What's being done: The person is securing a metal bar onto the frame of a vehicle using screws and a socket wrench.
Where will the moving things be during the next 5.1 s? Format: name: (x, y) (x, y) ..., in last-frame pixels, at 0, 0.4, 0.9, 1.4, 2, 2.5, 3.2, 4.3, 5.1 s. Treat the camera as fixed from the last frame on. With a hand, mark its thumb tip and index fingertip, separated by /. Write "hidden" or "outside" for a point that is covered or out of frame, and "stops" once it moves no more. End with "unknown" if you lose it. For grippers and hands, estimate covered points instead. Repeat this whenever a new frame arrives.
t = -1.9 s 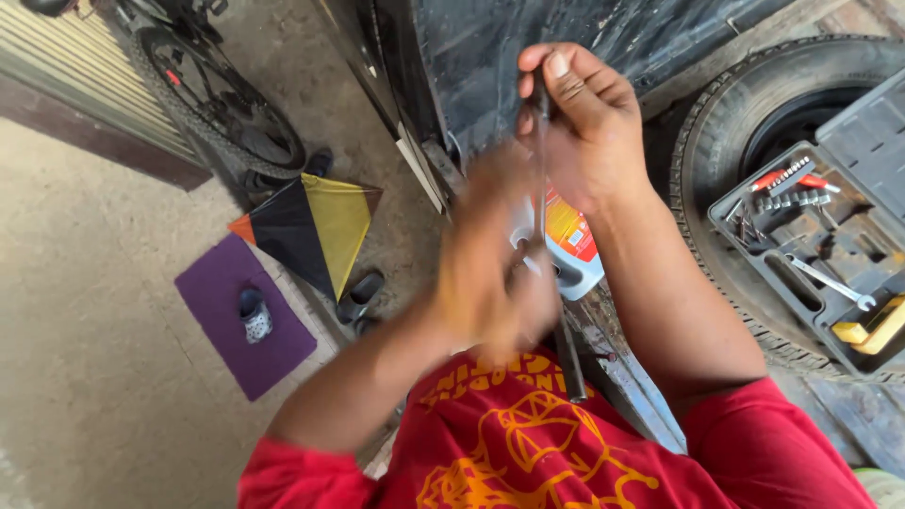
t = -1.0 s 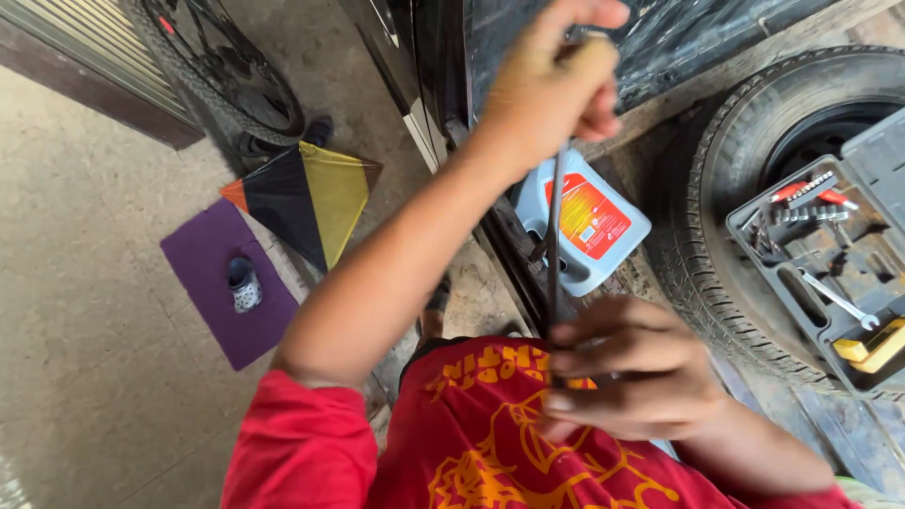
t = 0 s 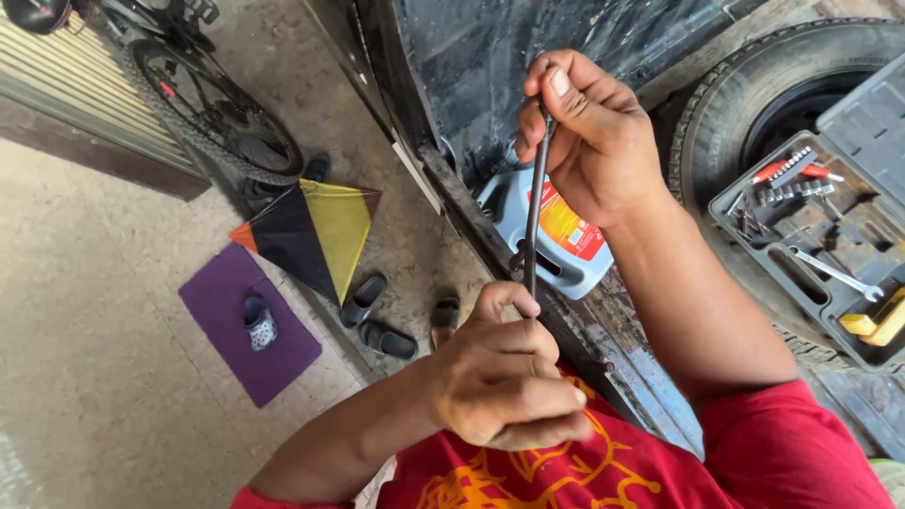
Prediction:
Y-shaped metal socket wrench: (530, 247) (532, 233) (548, 217) (548, 206) (565, 214) (499, 235) (520, 197) (526, 219) (527, 240)
left hand: (585, 427)/(573, 399) (415, 170)/(413, 127) (624, 100)/(599, 71) (603, 145)/(527, 61) (529, 266)/(528, 252) (514, 95)/(486, 38) (558, 324)/(541, 248) (530, 81)/(519, 53) (645, 392)/(606, 348)
right hand: (562, 72)/(543, 80) (696, 215)/(690, 203) (503, 299)/(514, 286) (629, 44)/(616, 20) (656, 86)/(641, 100) (515, 352)/(500, 331) (508, 36)/(493, 39) (572, 112)/(563, 79) (532, 52)/(509, 77)

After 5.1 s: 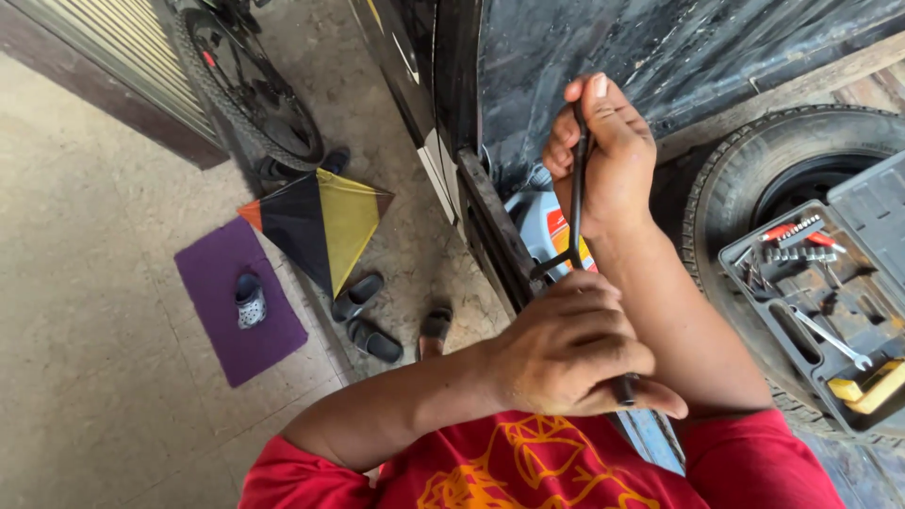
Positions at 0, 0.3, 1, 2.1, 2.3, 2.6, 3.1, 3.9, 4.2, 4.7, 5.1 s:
Y-shaped metal socket wrench: (573, 253) (571, 237) (542, 237) (548, 223) (567, 227) (542, 236) (518, 245) (547, 243) (574, 225) (519, 226) (523, 233)
left hand: (674, 420)/(641, 369) (503, 208)/(523, 226) (584, 118)/(592, 51) (446, 252)/(464, 222) (450, 143)/(465, 103) (535, 90)/(551, 53) (529, 102)/(524, 9) (567, 355)/(525, 341) (461, 124)/(487, 166) (538, 95)/(554, 47) (526, 85)/(508, 15)
right hand: (605, 75)/(578, 95) (735, 158)/(731, 154) (633, 161)/(639, 128) (674, 107)/(642, 124) (721, 227)/(668, 228) (563, 380)/(555, 336) (592, 90)/(573, 64) (569, 85)/(545, 102) (718, 223)/(684, 229) (600, 263)/(591, 248) (563, 95)/(529, 98)

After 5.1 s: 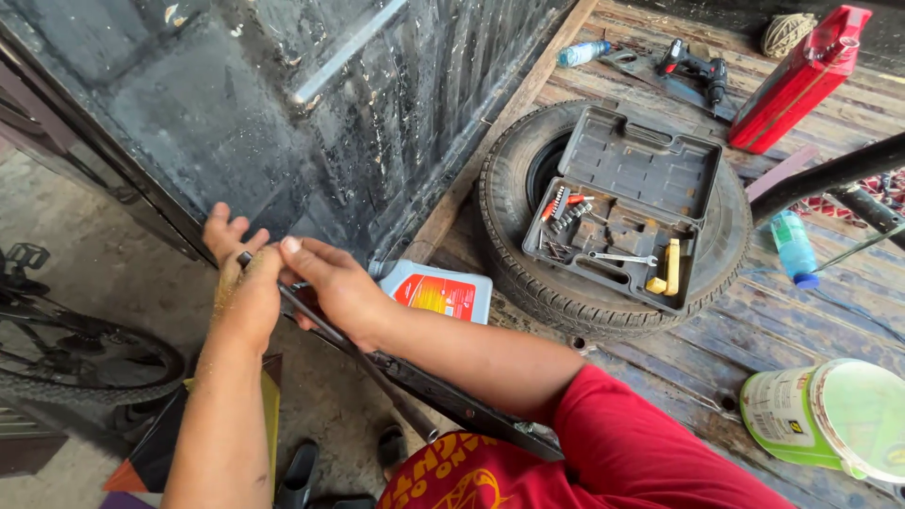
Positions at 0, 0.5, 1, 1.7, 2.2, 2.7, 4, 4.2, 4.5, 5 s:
Y-shaped metal socket wrench: (353, 352) (351, 354) (371, 316) (377, 359) (355, 333) (345, 347) (392, 314) (400, 316) (376, 330) (392, 312)
left hand: (270, 245)/(223, 205) (505, 452)/(475, 402) (301, 376)/(321, 389) (334, 237)/(253, 208) (497, 420)/(452, 358) (452, 393)/(431, 389) (302, 237)/(205, 215) (380, 299)/(326, 263) (562, 419)/(510, 370) (243, 316)/(289, 321)
right hand: (292, 242)/(273, 257) (264, 261)/(239, 284) (434, 175)/(426, 196) (464, 457)/(432, 394) (447, 375)/(384, 290) (264, 205)/(248, 219) (327, 198)/(286, 222) (289, 194)/(260, 238) (266, 215)/(288, 249) (513, 237)/(500, 245)

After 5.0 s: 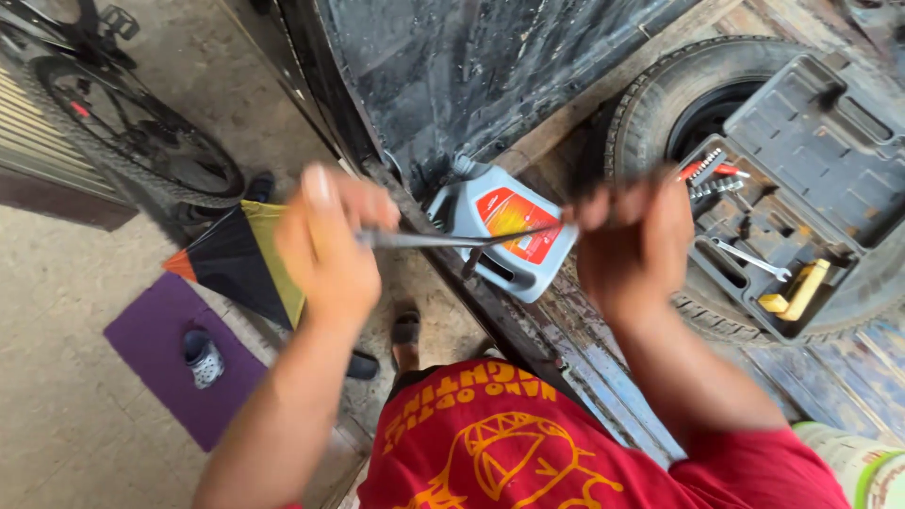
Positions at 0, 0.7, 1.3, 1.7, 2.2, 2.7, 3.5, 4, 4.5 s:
Y-shaped metal socket wrench: (484, 242) (473, 294) (449, 263) (463, 237) (482, 241) (470, 261) (473, 279) (470, 255) (465, 256)
left hand: (329, 181)/(370, 205) (470, 322)/(498, 247) (564, 424)/(505, 372) (345, 167)/(383, 186) (467, 77)/(465, 72) (581, 456)/(535, 387) (487, 41)/(505, 117) outside/(538, 418) (515, 405)/(503, 365)
right hand: (657, 214)/(631, 215) (534, 432)/(509, 378) (437, 105)/(391, 129) (628, 213)/(611, 222) (549, 215)/(526, 192) (461, 74)/(438, 101) (488, 444)/(477, 397) (532, 354)/(516, 255) (486, 68)/(476, 53)

